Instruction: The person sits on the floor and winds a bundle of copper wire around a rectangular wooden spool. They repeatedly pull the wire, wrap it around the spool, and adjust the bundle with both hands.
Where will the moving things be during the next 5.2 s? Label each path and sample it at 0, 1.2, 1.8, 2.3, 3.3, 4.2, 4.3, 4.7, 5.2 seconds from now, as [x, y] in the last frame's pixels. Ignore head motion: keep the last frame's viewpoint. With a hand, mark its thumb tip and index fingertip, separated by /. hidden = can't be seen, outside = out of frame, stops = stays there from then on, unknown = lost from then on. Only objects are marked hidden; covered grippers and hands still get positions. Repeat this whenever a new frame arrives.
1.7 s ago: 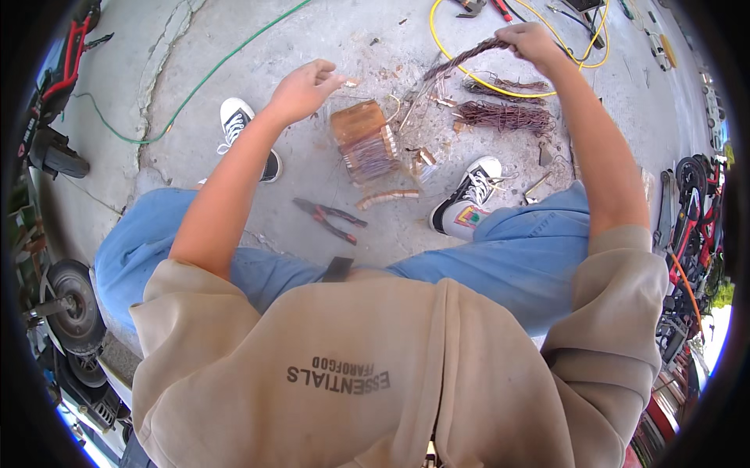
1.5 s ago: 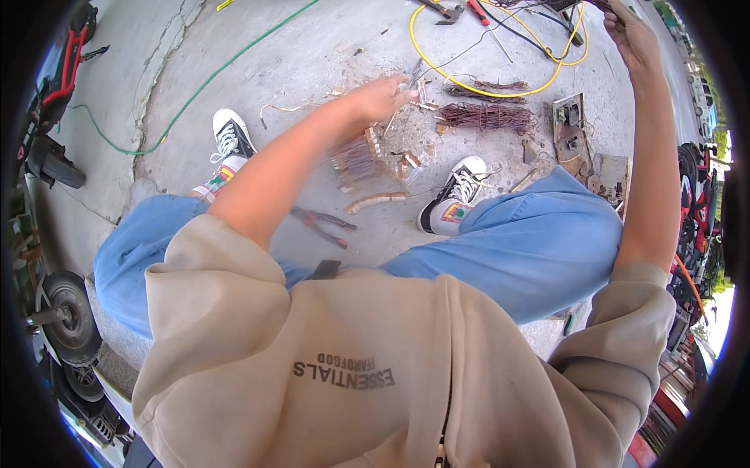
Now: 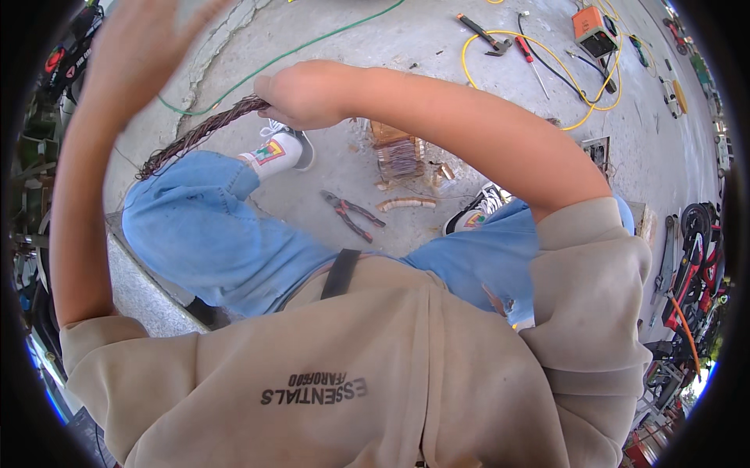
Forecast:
twisted copper wire bundle: [217, 123] [325, 61] [325, 150] [363, 153] [471, 104] [492, 73] [553, 62] [485, 127] [480, 68]
left hand: outside outside/[335, 18] [325, 150]/[321, 162] [359, 158]/[355, 162] [389, 106]/[385, 103] [351, 126]/[360, 138] [349, 129]/[358, 141] [381, 137]/[373, 139] [345, 131]/[351, 154]
right hand: [264, 116]/[282, 98] [321, 105]/[327, 111] [402, 96]/[406, 103] [406, 144]/[398, 140] [486, 88]/[485, 92] [489, 75]/[484, 93] [528, 63]/[529, 81] [500, 149]/[512, 132] [461, 74]/[464, 85]

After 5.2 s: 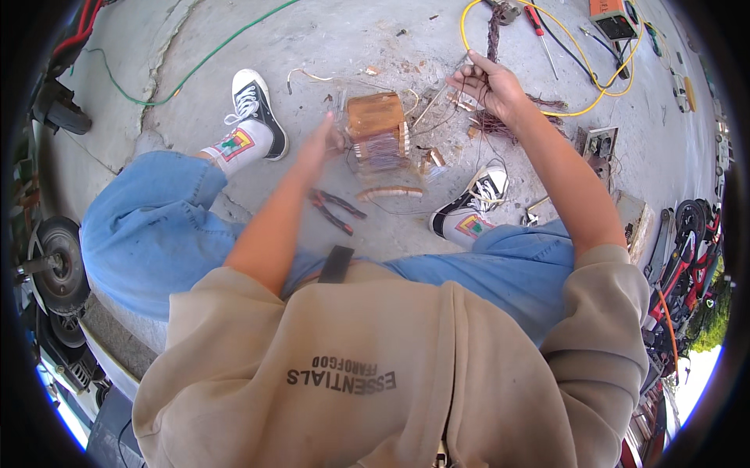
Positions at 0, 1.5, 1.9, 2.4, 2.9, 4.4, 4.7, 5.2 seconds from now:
twisted copper wire bundle: [493, 49] [621, 82] [633, 67] [574, 31] [519, 34] outside outside [463, 70]
left hand: [328, 113]/[335, 138] [434, 114]/[433, 104] [379, 71]/[364, 89] [273, 89]/[290, 96] [353, 131]/[357, 139] [279, 35]/[297, 46] [143, 63]/[161, 57] [248, 64]/outside
right hand: [470, 54]/[472, 68] [635, 94]/[644, 97] [600, 63]/[612, 103] [537, 40]/[560, 76] [501, 67]/[528, 98] outside outside [502, 79]/[522, 65]

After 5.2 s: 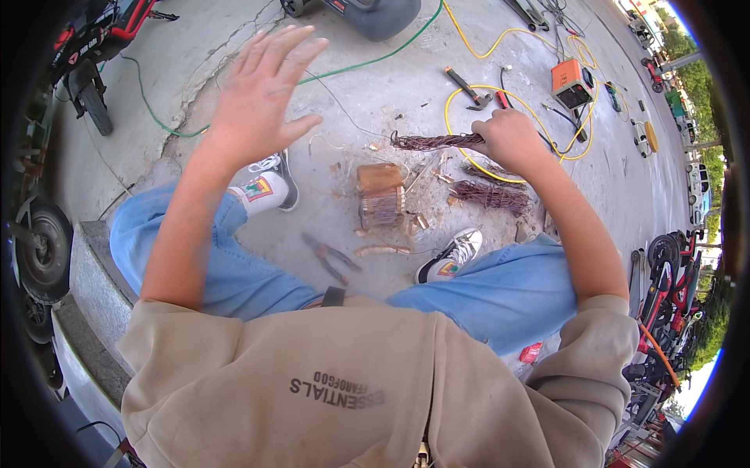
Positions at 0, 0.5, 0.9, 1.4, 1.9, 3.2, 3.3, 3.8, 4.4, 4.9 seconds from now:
twisted copper wire bundle: [445, 142] [429, 117] [402, 94] [380, 15] [459, 58] [435, 98] [432, 89] [354, 128] [331, 136] [357, 177]
left hand: [309, 116]/[319, 44] [368, 74]/[396, 90] [403, 12]/[410, 38] unknown
right hand: [472, 147]/[486, 135] [433, 141]/[453, 147] [371, 158]/[375, 110] [403, 47]/[433, 94] [539, 25]/[519, 33] [449, 121]/[470, 119] [446, 116]/[463, 117] [339, 156]/[358, 141] [303, 147]/[324, 167] [379, 181]/[397, 179]

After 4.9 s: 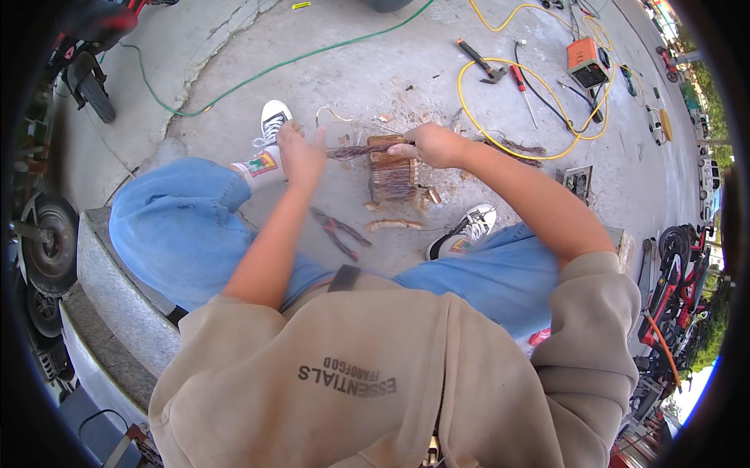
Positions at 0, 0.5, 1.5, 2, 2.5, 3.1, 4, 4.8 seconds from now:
twisted copper wire bundle: [369, 149] [379, 148] [372, 145] [381, 155] [363, 150] [349, 160] [347, 185] [337, 171]
left hand: [320, 118]/[303, 119] [401, 164]/[392, 153] [384, 153]/[378, 156] [383, 163]/[379, 158] [377, 155]/[374, 154] [335, 158]/[334, 158] [344, 190]/[339, 183] [334, 176]/[329, 169]
right hand: [391, 153]/[411, 151] [370, 136]/[387, 130] [397, 151]/[385, 124] [385, 150]/[404, 155] [381, 148]/[376, 140] [369, 176]/[369, 160] [421, 146]/[423, 139] [354, 177]/[349, 172]

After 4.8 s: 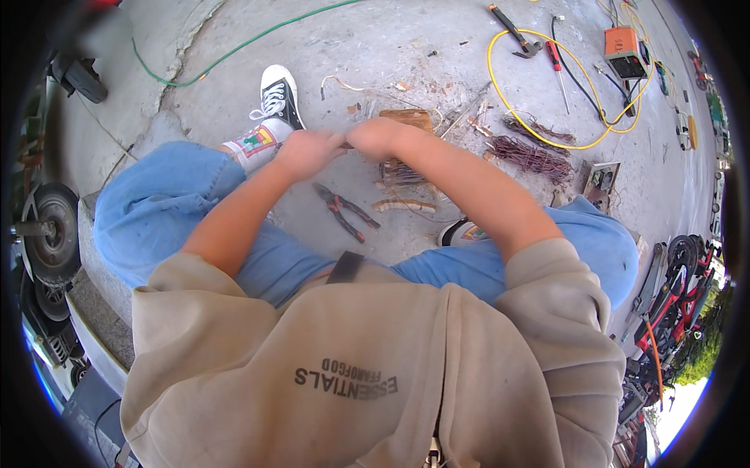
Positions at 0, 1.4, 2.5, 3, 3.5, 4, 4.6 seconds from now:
twisted copper wire bundle: [346, 145] [426, 141] [453, 98] [320, 125] [351, 97] [379, 119] [393, 102]
left hand: [342, 152]/[336, 143] [372, 152]/[373, 146] [398, 119]/[395, 118] [328, 134]/[331, 137] [373, 106]/[364, 107] [392, 123]/[379, 129] [382, 115]/[384, 134]
right hand: [364, 152]/[359, 146] [431, 125]/[426, 136] [444, 76]/[454, 71] [326, 138]/[331, 123] [342, 85]/[362, 67] [368, 49]/[355, 62] [393, 42]/[433, 37]

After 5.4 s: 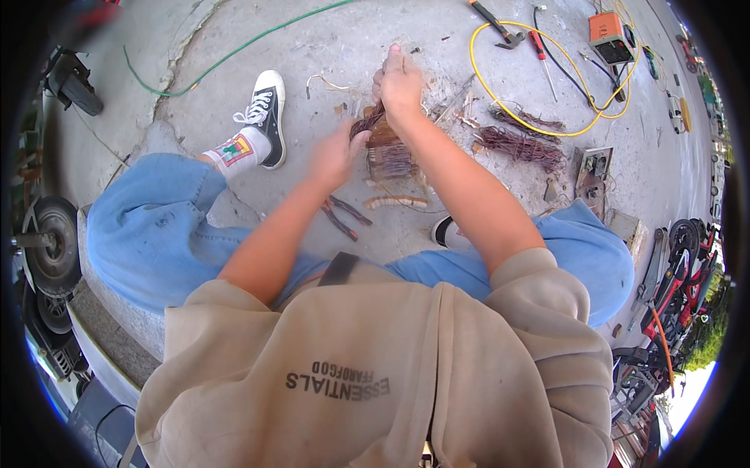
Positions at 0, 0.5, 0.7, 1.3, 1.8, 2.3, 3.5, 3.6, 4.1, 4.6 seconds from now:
twisted copper wire bundle: [368, 121] [336, 163] [356, 154] [417, 135] [435, 141] [536, 43] [359, 123] [360, 127] [337, 149] [418, 134]
left hand: [367, 132]/[354, 126] [331, 172]/[334, 162] [348, 161]/[351, 151] [361, 151]/[361, 152] [355, 135]/[357, 135] [454, 115]/[442, 90] [350, 144]/[347, 126] [351, 140]/[353, 136] [324, 152]/[321, 157] [367, 147]/[367, 140]
right hand: [392, 47]/[382, 69] [421, 91]/[417, 99] [412, 129]/[408, 135] [402, 139]/[401, 136] [431, 128]/[435, 131] [583, 22]/[584, 17] [371, 98]/[374, 106] [365, 101]/[368, 108] [423, 100]/[422, 106] [409, 133]/[407, 125]

